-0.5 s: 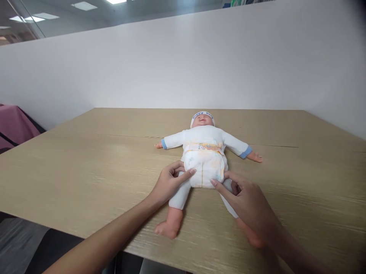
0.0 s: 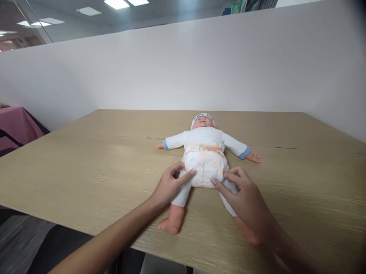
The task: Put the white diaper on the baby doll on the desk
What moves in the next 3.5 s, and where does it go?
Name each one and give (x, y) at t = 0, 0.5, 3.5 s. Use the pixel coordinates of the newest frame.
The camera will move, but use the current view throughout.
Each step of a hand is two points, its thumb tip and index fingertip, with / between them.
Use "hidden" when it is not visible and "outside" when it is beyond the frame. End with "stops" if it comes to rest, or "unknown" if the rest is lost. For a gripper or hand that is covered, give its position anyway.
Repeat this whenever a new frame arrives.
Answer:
baby doll in white outfit: (204, 155) (204, 155) outside
white diaper: (204, 167) (204, 167) outside
left hand: (197, 171)/(193, 174) (194, 171)/(189, 172) outside
right hand: (212, 178)/(219, 184) (217, 183)/(217, 182) outside

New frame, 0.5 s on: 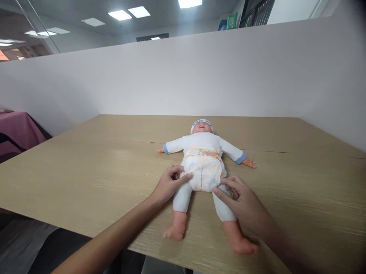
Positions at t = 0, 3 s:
baby doll in white outfit: (202, 161) outside
white diaper: (202, 171) outside
left hand: (193, 175)/(188, 176) outside
right hand: (215, 187)/(215, 186) outside

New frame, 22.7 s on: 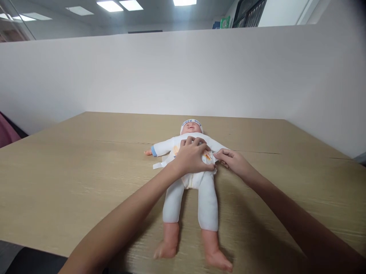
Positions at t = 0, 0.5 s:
right hand: (212, 154)/(221, 163) (208, 151)/(211, 160)

